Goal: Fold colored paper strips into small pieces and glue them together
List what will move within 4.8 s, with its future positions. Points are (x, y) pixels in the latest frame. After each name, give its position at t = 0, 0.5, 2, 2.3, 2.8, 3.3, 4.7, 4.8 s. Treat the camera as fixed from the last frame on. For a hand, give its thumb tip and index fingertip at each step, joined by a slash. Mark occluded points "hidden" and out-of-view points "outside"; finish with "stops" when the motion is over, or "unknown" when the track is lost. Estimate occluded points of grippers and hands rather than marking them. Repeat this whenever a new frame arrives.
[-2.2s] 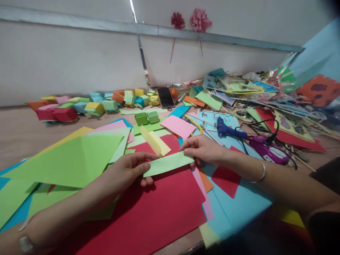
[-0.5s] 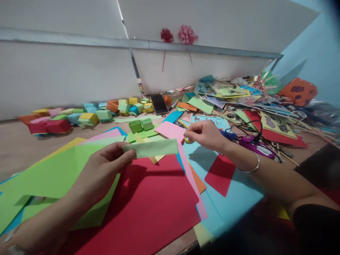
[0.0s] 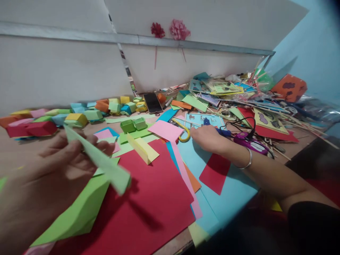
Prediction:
light green paper strip: (141, 162) (140, 176) (153, 170) (153, 170) (155, 173) (161, 173) (164, 173) (165, 172)
small knife with dark handle: hidden (164, 136) (164, 170) (164, 172) (168, 171) (171, 169) (166, 178) (166, 179)
right hand: (200, 137)/(194, 137) (189, 139)/(171, 136) (175, 166)/(168, 171) (166, 171)/(179, 169) (174, 169)/(185, 168) (175, 167)/(185, 166) (172, 178)/(181, 178) (173, 178)/(179, 179)

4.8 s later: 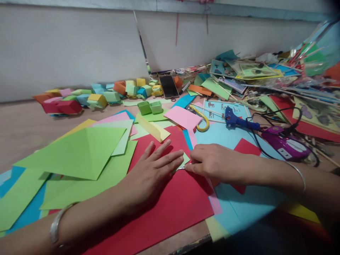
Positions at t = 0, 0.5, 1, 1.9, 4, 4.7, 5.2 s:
light green paper strip: (182, 161) (173, 167) (174, 167) (177, 166) (169, 148) (157, 157) (162, 161)
small knife with dark handle: (183, 168) (183, 168) (185, 168) (187, 169) (238, 137) (207, 134) (206, 135)
left hand: (169, 170)/(184, 159) (158, 184)/(173, 173) (162, 188)/(173, 171) (166, 192)/(176, 168) (155, 148)/(158, 150) (143, 139)/(146, 140) (154, 144)/(151, 140)
right hand: (191, 168)/(196, 170) (186, 168)/(196, 167) (193, 169)/(200, 169) (192, 171)/(200, 169) (192, 147)/(192, 150) (216, 134)/(214, 137) (220, 133)/(215, 139)

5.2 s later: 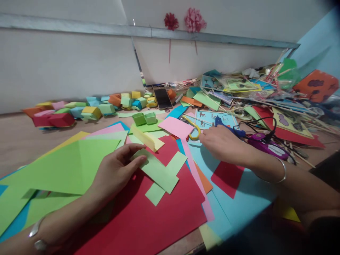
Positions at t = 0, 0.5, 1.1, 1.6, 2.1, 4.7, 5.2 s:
light green paper strip: (156, 171) (155, 169) (153, 173) (145, 160) (145, 160) hidden hidden
small knife with dark handle: (197, 144) (180, 163) (180, 175) (178, 178) (176, 181) (175, 186) (175, 187)
left hand: (148, 154)/(145, 151) (146, 154)/(142, 147) (145, 154)/(142, 145) (162, 188)/(165, 182) (166, 186)/(166, 181) unknown
right hand: (210, 141)/(206, 147) (194, 154)/(190, 162) (190, 167)/(186, 172) (188, 172)/(182, 175) (190, 181)/(182, 184) (179, 185)/(192, 182) (185, 184)/(192, 186)

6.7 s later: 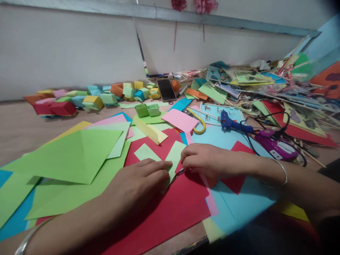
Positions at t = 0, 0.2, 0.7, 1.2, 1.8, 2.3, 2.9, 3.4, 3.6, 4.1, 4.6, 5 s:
light green paper strip: (147, 155) (146, 154) (144, 153) (145, 154) (140, 155) (144, 152) stops
light green paper strip: (174, 158) (173, 159) (172, 163) (172, 164) (173, 176) (172, 179) (173, 180) (173, 180) (173, 180) (176, 181) (169, 172) (169, 173)
small knife with dark handle: (180, 173) (182, 171) (181, 175) (180, 187) (189, 148) (189, 155) (189, 158) (190, 158) (190, 157) (192, 160) (185, 169) (187, 172)
left hand: (163, 178)/(164, 182) (162, 178)/(166, 180) (163, 175)/(167, 179) (164, 177)/(169, 179) (165, 182)/(170, 178) (162, 177)/(171, 174) (163, 179)/(177, 172) (162, 180)/(177, 173) (163, 180)/(178, 173) (162, 182)/(178, 180) (169, 183)/(175, 182) (167, 186)/(168, 188)
right hand: (192, 166)/(188, 173) (196, 161)/(192, 166) (188, 168)/(195, 172) (190, 172)/(193, 175) (204, 142)/(198, 149) (202, 147)/(197, 153) (197, 144)/(196, 150) (200, 145)/(199, 152) (200, 145)/(199, 152) (196, 151)/(198, 155) (192, 162)/(189, 164) (194, 167)/(194, 167)

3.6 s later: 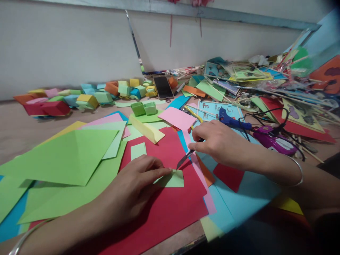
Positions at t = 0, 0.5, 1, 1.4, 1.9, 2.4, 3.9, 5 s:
light green paper strip: (139, 152) (139, 152) (139, 152) (139, 152) (139, 152) (139, 152) (175, 170) (175, 170)
light green paper strip: (171, 179) (173, 180) (166, 171) (166, 172) (167, 172) (166, 171) (171, 164) (172, 165)
small knife with dark handle: (187, 156) (189, 159) (182, 168) (184, 171) (180, 180) (219, 134) stops
left hand: (160, 180)/(175, 173) (159, 182)/(175, 179) (166, 183)/(172, 181) (164, 186)/(165, 188) (159, 186)/(169, 187) (145, 170)/(162, 163) (154, 164)/(155, 169) (152, 169)/(155, 177)
right hand: (198, 143)/(197, 150) (193, 149)/(195, 154) (190, 160)/(186, 163) (191, 166)/(192, 165) (190, 176)/(191, 174) (180, 165)/(184, 168) (188, 155)/(187, 161) (194, 158)/(196, 164)

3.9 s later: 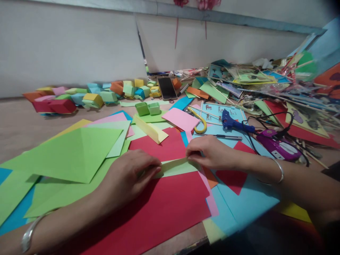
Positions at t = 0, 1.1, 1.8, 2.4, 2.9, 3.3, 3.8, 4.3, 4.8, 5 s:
light green paper strip: (174, 164) (175, 165) (178, 166) (174, 164) (173, 160) (172, 155) (173, 165) (172, 165) (172, 163) (171, 161)
left hand: (157, 164)/(158, 169) (156, 169)/(158, 177) (154, 169)/(167, 160) (155, 169)/(160, 168) (155, 161)/(157, 165) (151, 158)/(155, 162) (161, 171)/(168, 167) (160, 164)/(160, 171) (159, 162)/(159, 170) (158, 160)/(158, 170)
right hand: (191, 156)/(190, 162) (196, 159)/(199, 165) (193, 164)/(197, 170) (183, 165)/(187, 169) (182, 164)/(184, 164) (186, 154)/(189, 159) (184, 165)/(185, 171) (177, 168)/(184, 169) (179, 165)/(185, 167) (182, 159)/(184, 165)

